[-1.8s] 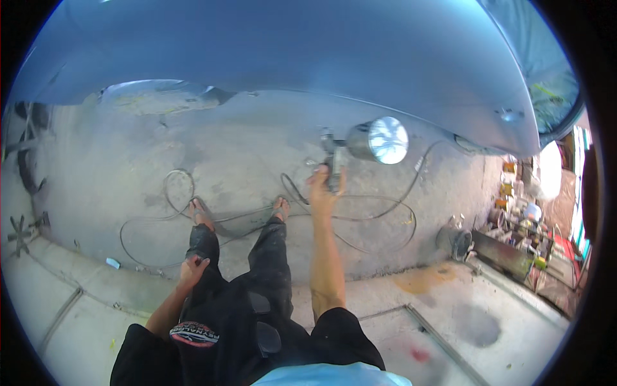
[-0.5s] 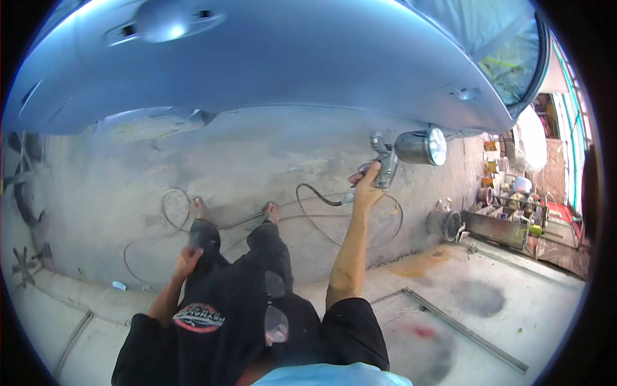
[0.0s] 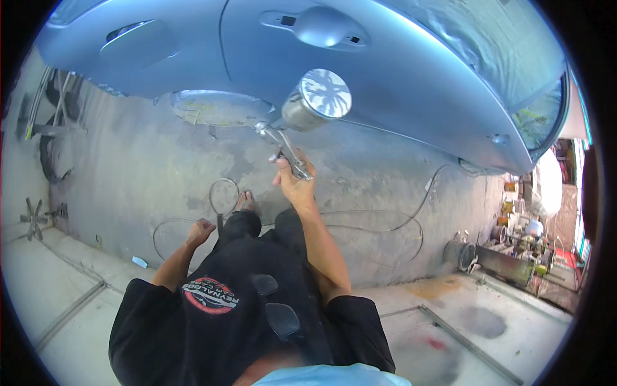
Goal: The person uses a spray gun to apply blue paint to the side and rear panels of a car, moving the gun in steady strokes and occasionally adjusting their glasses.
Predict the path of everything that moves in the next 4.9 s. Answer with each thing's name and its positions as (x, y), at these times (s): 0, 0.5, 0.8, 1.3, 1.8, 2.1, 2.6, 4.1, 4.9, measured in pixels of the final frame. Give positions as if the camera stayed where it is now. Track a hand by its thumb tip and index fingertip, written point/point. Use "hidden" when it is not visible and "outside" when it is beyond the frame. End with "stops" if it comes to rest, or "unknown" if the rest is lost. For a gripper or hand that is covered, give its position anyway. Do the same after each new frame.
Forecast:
metal paint spray gun: (295, 124) (456, 161) (491, 191) (428, 127) (438, 123) (490, 165) (507, 157) (530, 157) outside
long dark air hose: (368, 193) (361, 192) (400, 187) (355, 188) (352, 195) (393, 189) (412, 184) (425, 176) (114, 158)
left hand: (216, 225)/(210, 226) (223, 212)/(216, 214) (232, 194)/(226, 196) (226, 185)/(221, 188) (215, 189)/(208, 190) (233, 183)/(227, 185) (230, 184)/(223, 187) (214, 186)/(206, 194) (173, 161)/(170, 163)
right hand: (286, 155)/(285, 154) (448, 169)/(435, 170) (485, 184)/(475, 185) (402, 146)/(393, 145) (417, 143)/(404, 143) (483, 169)/(471, 170) (499, 162)/(487, 163) (522, 152)/(516, 155) (160, 7)/(207, 21)

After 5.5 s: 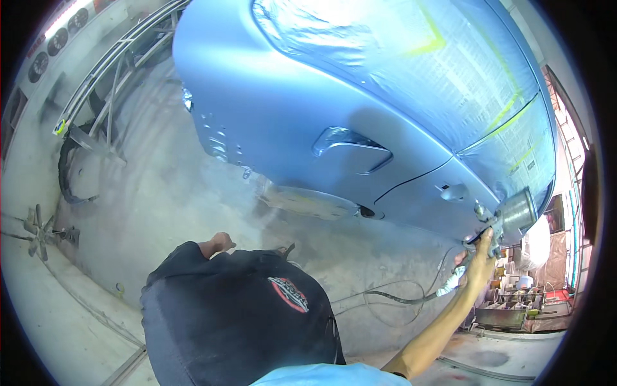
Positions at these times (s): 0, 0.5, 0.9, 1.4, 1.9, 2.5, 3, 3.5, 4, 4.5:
metal paint spray gun: (499, 223) (317, 94) (185, 48) (228, 87) outside (264, 26) (205, 155) (434, 228) (388, 249) (214, 191)
long dark air hose: (390, 296) (225, 280) (118, 180) (129, 202) (161, 184) (149, 197) (130, 222) (284, 254) (260, 240) (209, 242)
left hand: (232, 249)/(227, 248) (199, 241)/(194, 239) (168, 214)/(164, 216) (160, 206)/(156, 210) (162, 198)/(160, 203) (157, 210)/(158, 209) (158, 206)/(155, 207) (158, 220)/(154, 221) (158, 223)/(153, 226) (140, 218)/(137, 219)
right hand: (491, 228)/(477, 231) (287, 109)/(297, 134) (149, 79)/(190, 86) (174, 124)/(232, 127) outside (206, 73)/(252, 100) (162, 186)/(187, 186) (418, 233)/(406, 234) (357, 250)/(349, 250) (181, 211)/(192, 205)

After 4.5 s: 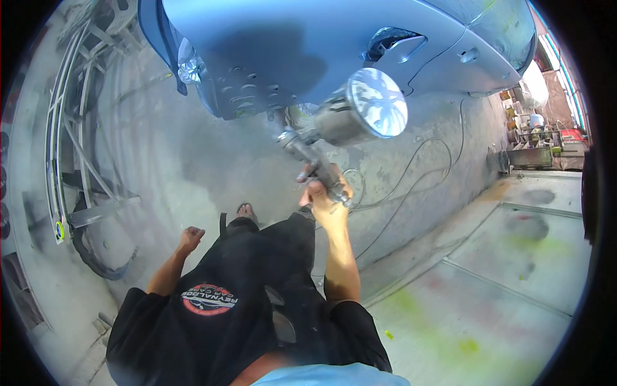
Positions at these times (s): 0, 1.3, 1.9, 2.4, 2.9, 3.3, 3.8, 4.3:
metal paint spray gun: (330, 137) (345, 175) (400, 160) (441, 159) (392, 152) (388, 159) (455, 179) (512, 285)
black-framed eyeglasses: (280, 312) (280, 312) (314, 313) (350, 157) (328, 181) (333, 193) (356, 199) (405, 305)
long dark air hose: (362, 188) (378, 203) (350, 235) (363, 235) (353, 230) (392, 230) (364, 245) (383, 262)
left hand: (204, 231)/(200, 234) (323, 290)/(341, 266) (319, 323)/(330, 313) (354, 147)/(360, 156) (327, 187)/(331, 173) (330, 202)/(326, 193) (317, 178)/(327, 185) (356, 382)/(408, 358)
right hand: (306, 180)/(310, 167) (335, 214)/(329, 197) (389, 192)/(376, 181) (400, 184)/(410, 169) (342, 201)/(372, 164) (344, 199)/(362, 176) (412, 197)/(418, 180) (463, 322)/(472, 263)

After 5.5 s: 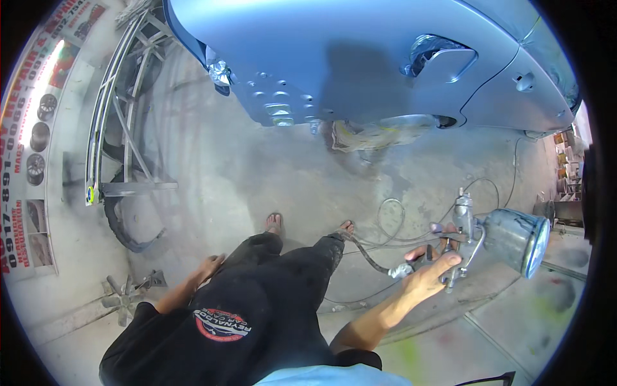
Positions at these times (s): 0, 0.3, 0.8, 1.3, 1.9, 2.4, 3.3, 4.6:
metal paint spray gun: (482, 237) (439, 201) (443, 179) (498, 193) (506, 162) (483, 178) (471, 201) (388, 189)
long dark air hose: (362, 251) (352, 235) (376, 230) (408, 205) (445, 197) (432, 186) (415, 195) (413, 204)
left hand: (227, 259)/(221, 257) (219, 270)/(216, 267) (223, 272)/(220, 269) (225, 272)/(223, 268) (232, 268)/(227, 263) (297, 206)/(295, 197) (297, 228)/(289, 224) (255, 253)/(248, 250)
right hand: (459, 257)/(453, 230) (406, 226)/(398, 210) (430, 209)/(414, 198) (493, 212)/(479, 194) (503, 181)/(486, 171) (467, 187)/(462, 182) (454, 203)/(453, 195) (381, 201)/(392, 194)

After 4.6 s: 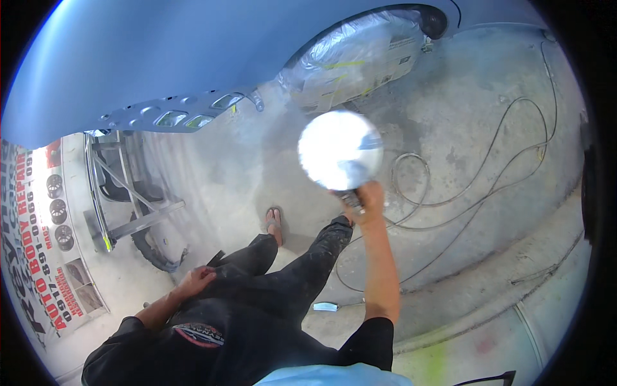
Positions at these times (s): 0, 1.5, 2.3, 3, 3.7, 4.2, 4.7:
metal paint spray gun: (342, 164) (444, 105) (345, 119) (83, 246) hidden hidden hidden
long dark air hose: (397, 179) (383, 128) (392, 178) (111, 303) (191, 213) (155, 257) (92, 230)
left hand: (215, 276)/(213, 271) (237, 259)/(234, 259) (233, 266)/(234, 264) (176, 271)/(189, 271) (152, 224)/(166, 229) (123, 208)/(134, 217) (93, 191)/(96, 202)
right hand: (335, 188)/(350, 171) (417, 126)/(417, 126) (309, 177)/(322, 166) (88, 268)/(95, 254) unknown

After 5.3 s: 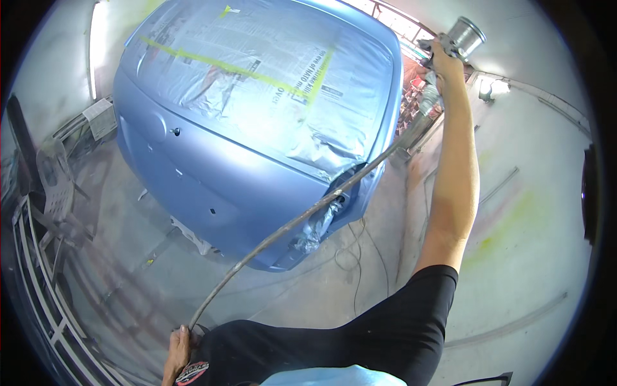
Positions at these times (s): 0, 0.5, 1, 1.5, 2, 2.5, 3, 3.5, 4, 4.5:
metal paint spray gun: (448, 50) outside outside outside outside outside (113, 118) (191, 147) (278, 199) (92, 85)
long dark air hose: (299, 220) (200, 161) (224, 195) (218, 153) (177, 124) (191, 194) (70, 174) (129, 263) (205, 296) (134, 278)
left hand: (182, 323)/(191, 344) (77, 279)/(85, 300) (100, 234)/(99, 253) (105, 209)/(102, 223) (78, 195)/(83, 201) (105, 208)/(107, 220) (110, 221)/(118, 228) (111, 230)/(121, 237) (111, 232)/(114, 233) (96, 224)/(98, 225)
right hand: (433, 39)/(426, 43) outside outside outside outside outside (82, 117)/(115, 147) (165, 144)/(188, 180) (262, 193)/(274, 223) (85, 87)/(96, 105)

